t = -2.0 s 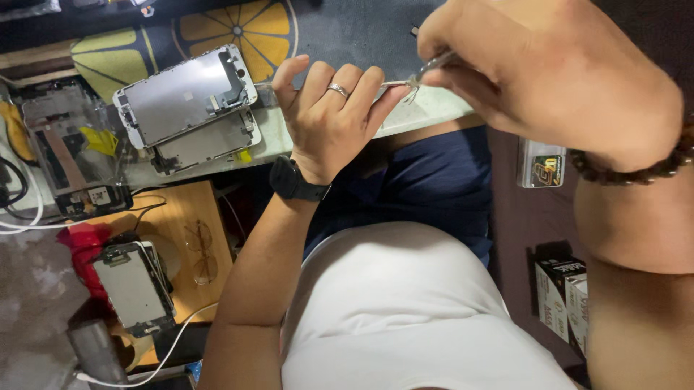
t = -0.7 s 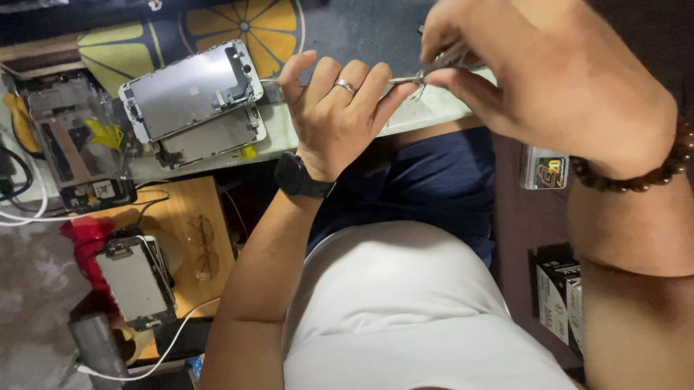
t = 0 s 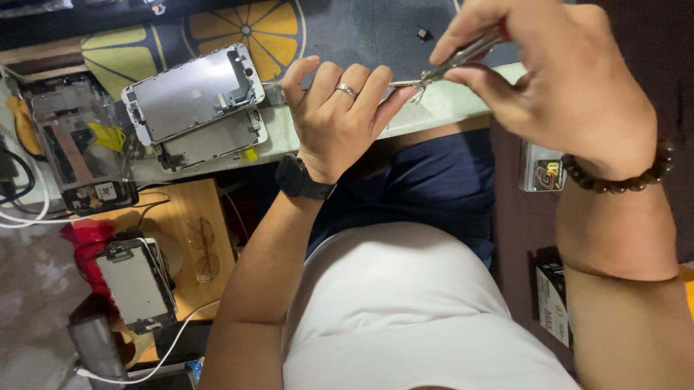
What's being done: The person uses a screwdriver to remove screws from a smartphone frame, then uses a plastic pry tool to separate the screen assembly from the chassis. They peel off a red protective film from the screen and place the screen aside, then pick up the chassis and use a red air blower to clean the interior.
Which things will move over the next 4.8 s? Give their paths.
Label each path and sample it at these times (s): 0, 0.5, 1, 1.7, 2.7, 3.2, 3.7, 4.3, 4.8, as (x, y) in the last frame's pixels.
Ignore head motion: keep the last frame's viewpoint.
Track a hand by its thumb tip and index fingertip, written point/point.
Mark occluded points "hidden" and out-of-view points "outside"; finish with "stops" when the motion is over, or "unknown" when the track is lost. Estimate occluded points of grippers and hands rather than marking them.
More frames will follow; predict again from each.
silver screwdriver with red cap: (466, 54) (488, 59) (475, 67) (458, 77) (461, 72) (470, 42) (467, 45) (468, 46) (467, 52)
white phone screen assembly with red backing: (349, 86) (350, 80) (349, 84) (346, 85) (361, 97) (367, 104) (369, 109) stops
dark metal screen backplate: hidden hidden hidden hidden (363, 105) (369, 111) (371, 114) stops
left hand: (407, 83)/(379, 78) (404, 87)/(396, 73) (398, 80)/(392, 84) (405, 82)/(397, 82) (358, 93)/(311, 20) (361, 102)/(340, 41) (366, 104)/(347, 43) stops
right hand: (457, 75)/(471, 38) (469, 69)/(517, 30) (457, 71)/(500, 43) (432, 88)/(480, 51) (450, 57)/(490, 28) (452, 40)/(508, 1) (446, 47)/(500, 11) (448, 48)/(499, 18) (456, 47)/(486, 37)

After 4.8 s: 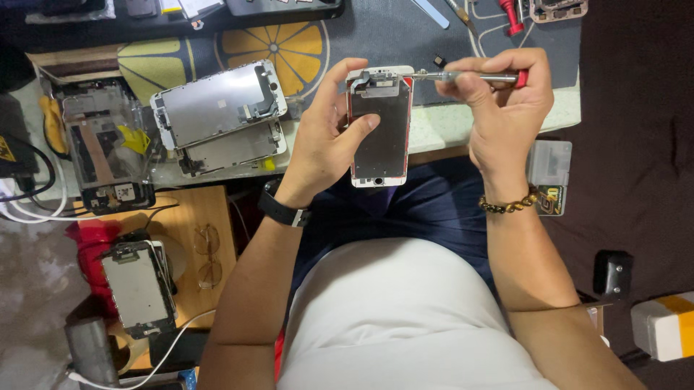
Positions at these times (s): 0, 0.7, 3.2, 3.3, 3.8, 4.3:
white phone screen assembly with red backing: (381, 126) (379, 127) (363, 100) stops
dark metal screen backplate: (382, 132) (380, 133) (365, 102) stops
left hand: (377, 121)/(363, 62) (375, 120)/(358, 56) (340, 87)/(318, 39) (337, 91)/(322, 53) (340, 85)/(325, 51) (342, 83)/(332, 60)
right hand: (463, 72)/(491, 65) (464, 71)/(483, 60) (446, 54)/(454, 55) (427, 99)/(432, 97) (377, 152)/(386, 133) (376, 147)/(381, 137)

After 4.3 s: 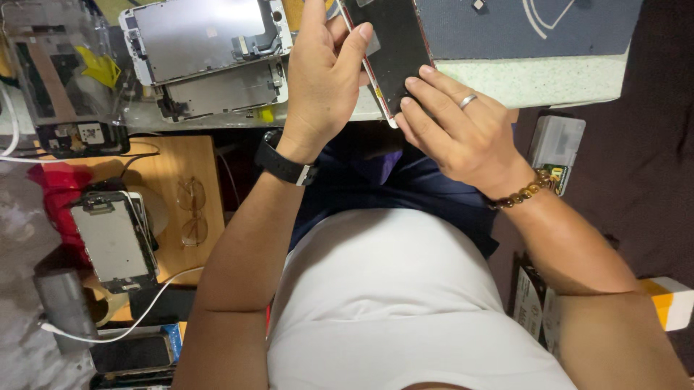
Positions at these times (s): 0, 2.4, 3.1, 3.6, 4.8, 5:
white phone screen assembly with red backing: (393, 52) (376, 51) (385, 52) stops
light blue tweezers-style pry tool: hidden hidden (479, 101) (480, 104) (464, 92) (464, 91)
left hand: (368, 25)/outside (390, 94)/(376, 38) (393, 98)/(372, 21) (391, 100)/(358, 5) (398, 95)/(387, 56) (404, 97)/(392, 53)

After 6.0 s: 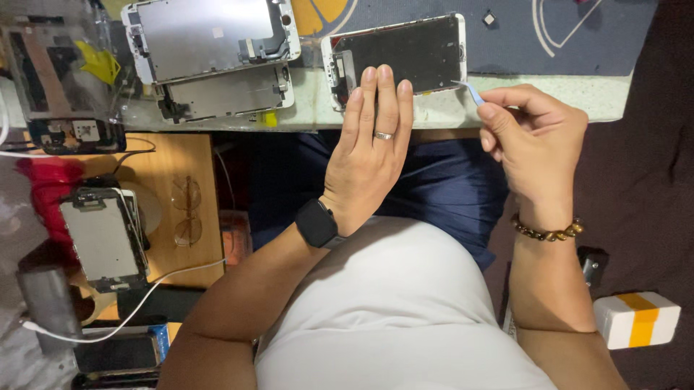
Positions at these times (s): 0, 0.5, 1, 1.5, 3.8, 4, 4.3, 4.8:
white phone screen assembly with red backing: (395, 60) (397, 57) (396, 55) (401, 55) (396, 54) (398, 54) (391, 65) (406, 78)
dark metal screen backplate: (399, 58) (401, 56) (402, 55) (406, 53) (404, 54) (404, 54) (397, 66) (411, 82)
left hand: (394, 124)/(399, 80) (406, 123)/(401, 82) (365, 98)/(372, 83) (366, 99)/(374, 80) (367, 92)/(354, 5) (367, 90)/(355, 19) (363, 91)/(362, 28) (347, 87)/(346, 49)

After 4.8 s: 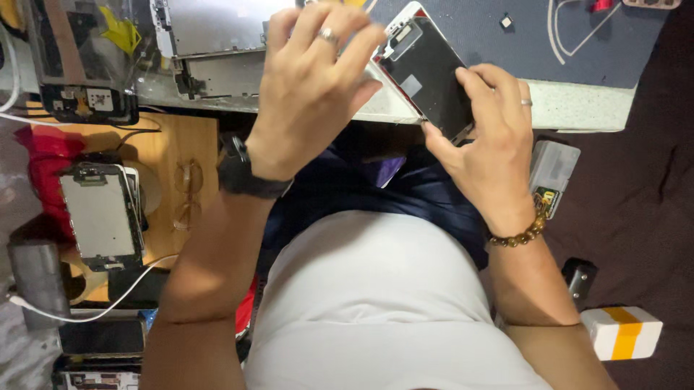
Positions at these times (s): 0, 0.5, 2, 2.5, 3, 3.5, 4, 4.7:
dark metal screen backplate: (432, 80) (428, 82) (434, 75) (449, 67) (462, 53) (497, 52) (526, 57) (514, 51)
left hand: (370, 79)/(378, 40) (375, 77)/(368, 35) (377, 82)/(362, 39) (374, 84)/(364, 41) (374, 84)/(365, 42) (375, 80)/(365, 47) (441, 138)/(422, 101) (432, 129)/(421, 92)
right hand: (431, 126)/(461, 79) (426, 130)/(457, 83) (437, 124)/(459, 76) (468, 109)/(466, 75) (494, 89)/(480, 77) (536, 79)/(501, 82) (555, 79)/(505, 75) (549, 90)/(501, 93)

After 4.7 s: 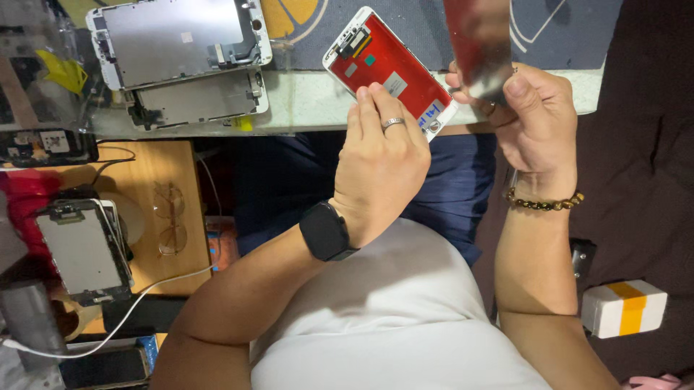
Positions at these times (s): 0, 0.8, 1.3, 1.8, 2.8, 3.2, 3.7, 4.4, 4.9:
left hand: (402, 130)/(387, 93) (380, 124)/(371, 83) (376, 117)/(363, 80) (351, 66)/(342, 53) (333, 62)/(334, 43) (331, 60)/(334, 42) (330, 59)/(332, 41) (334, 51)/(332, 40) (329, 54)/(331, 38)

